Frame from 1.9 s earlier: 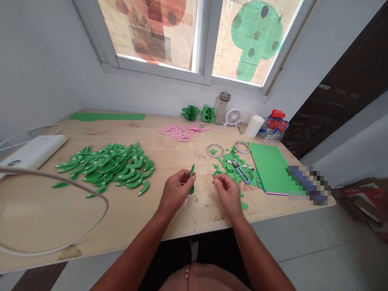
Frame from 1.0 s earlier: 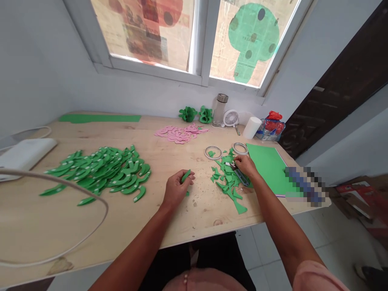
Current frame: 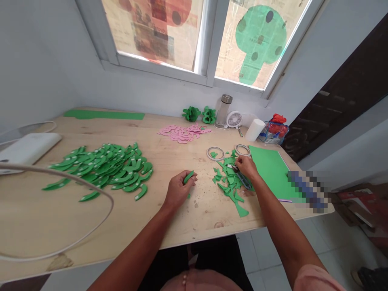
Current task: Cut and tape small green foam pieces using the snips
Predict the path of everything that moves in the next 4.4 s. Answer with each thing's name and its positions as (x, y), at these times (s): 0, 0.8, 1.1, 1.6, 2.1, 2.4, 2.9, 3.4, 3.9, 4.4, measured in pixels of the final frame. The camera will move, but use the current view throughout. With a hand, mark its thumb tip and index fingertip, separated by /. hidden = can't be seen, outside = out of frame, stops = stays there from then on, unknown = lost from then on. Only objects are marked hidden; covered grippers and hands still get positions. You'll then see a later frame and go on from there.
right hand: (237, 164)/(236, 165) (230, 163)/(230, 165) (205, 174)/(207, 176) (203, 174)/(205, 176) (200, 176)/(203, 168) (194, 176)/(201, 165) (193, 176)/(199, 165) stops

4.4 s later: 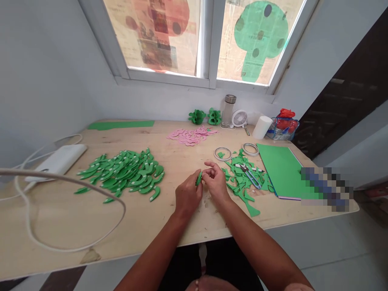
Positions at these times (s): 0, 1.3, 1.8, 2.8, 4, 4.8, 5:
left hand: (199, 183)/(201, 171) (205, 167)/(204, 163) (203, 166)/(204, 166) (203, 164)/(203, 163) stops
right hand: (202, 175)/(205, 165) (208, 162)/(209, 154) (207, 163)/(205, 164) (205, 165)/(203, 164) (205, 164)/(202, 162) (204, 164)/(201, 162) (204, 165)/(199, 162)

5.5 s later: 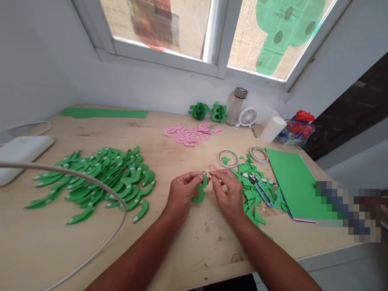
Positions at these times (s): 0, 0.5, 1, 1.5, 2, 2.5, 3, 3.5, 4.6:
wavy green foam piece: (201, 189) (203, 190) (211, 190) stops
left hand: (207, 176)/(207, 176) (211, 179)/(208, 173) (217, 186)/(214, 183) (215, 186)/(212, 191) (216, 185)/(213, 191) (216, 185)/(213, 190) (216, 185)/(213, 191) (216, 186)/(213, 191) (213, 184)/(211, 189)
right hand: (214, 179)/(207, 174) (215, 174)/(211, 177) (218, 173)/(216, 177) (239, 164)/(234, 163) (260, 175)/(255, 174) (256, 175)/(254, 177) (256, 173)/(254, 176) (256, 173)/(255, 177) (259, 165)/(258, 168)

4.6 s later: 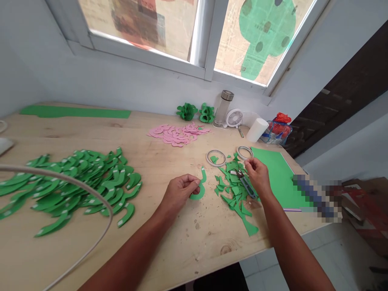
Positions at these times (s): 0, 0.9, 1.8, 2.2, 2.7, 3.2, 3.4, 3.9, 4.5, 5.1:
wavy green foam piece: (201, 187) (199, 184) (202, 178) (201, 179) (201, 179) (201, 178) (201, 179) (201, 179) (199, 178) (199, 176)
right hand: (245, 163)/(243, 165) (205, 177)/(203, 182) (206, 180)/(205, 186) (205, 182)/(204, 188) (205, 183)/(203, 188) (203, 182)/(202, 188) (203, 182)/(202, 189) (203, 182)/(203, 189) (204, 182)/(200, 186) (204, 181)/(202, 184)

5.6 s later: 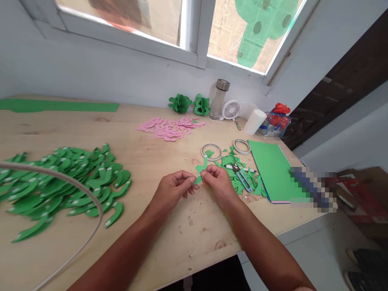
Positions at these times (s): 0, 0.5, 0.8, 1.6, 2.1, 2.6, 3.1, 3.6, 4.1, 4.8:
wavy green foam piece: (199, 171) (195, 166) (196, 168) (195, 166) (194, 167) (186, 157) (185, 159) (190, 159) stops
blue-handled snips: (242, 178) (242, 178) (242, 178) (243, 179) (244, 181) (214, 183) (200, 184) (198, 186) stops
left hand: (199, 178)/(197, 182) (195, 175)/(193, 182) (195, 177)/(195, 180) (194, 177)/(195, 179) (193, 177)/(195, 176) (183, 175)/(189, 172) (190, 175)/(192, 173) (193, 178)/(198, 175) stops
right hand: (201, 173)/(206, 179) (237, 158)/(234, 159) (243, 167)/(240, 167) (240, 166)/(239, 170) (239, 165)/(239, 169) (216, 163)/(217, 166) (204, 167)/(204, 169) (202, 172)/(202, 174) stops

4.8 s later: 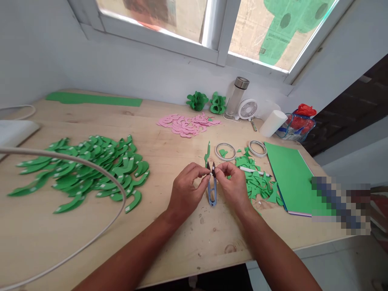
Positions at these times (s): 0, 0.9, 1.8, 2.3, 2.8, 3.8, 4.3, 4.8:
blue-handled snips: (212, 185) (246, 183) (251, 186) stops
left hand: (209, 176)/(211, 176) (203, 168)/(204, 171) (205, 170)/(206, 173) (204, 169)/(208, 173) (205, 170)/(198, 163) (206, 172)/(207, 175) (208, 174)/(209, 178) (207, 175)/(210, 177)
right hand: (216, 170)/(216, 173) (249, 165)/(250, 170) (217, 171)/(213, 173) (209, 171)/(209, 174) (207, 169)/(208, 173) (209, 172)/(209, 174) stops

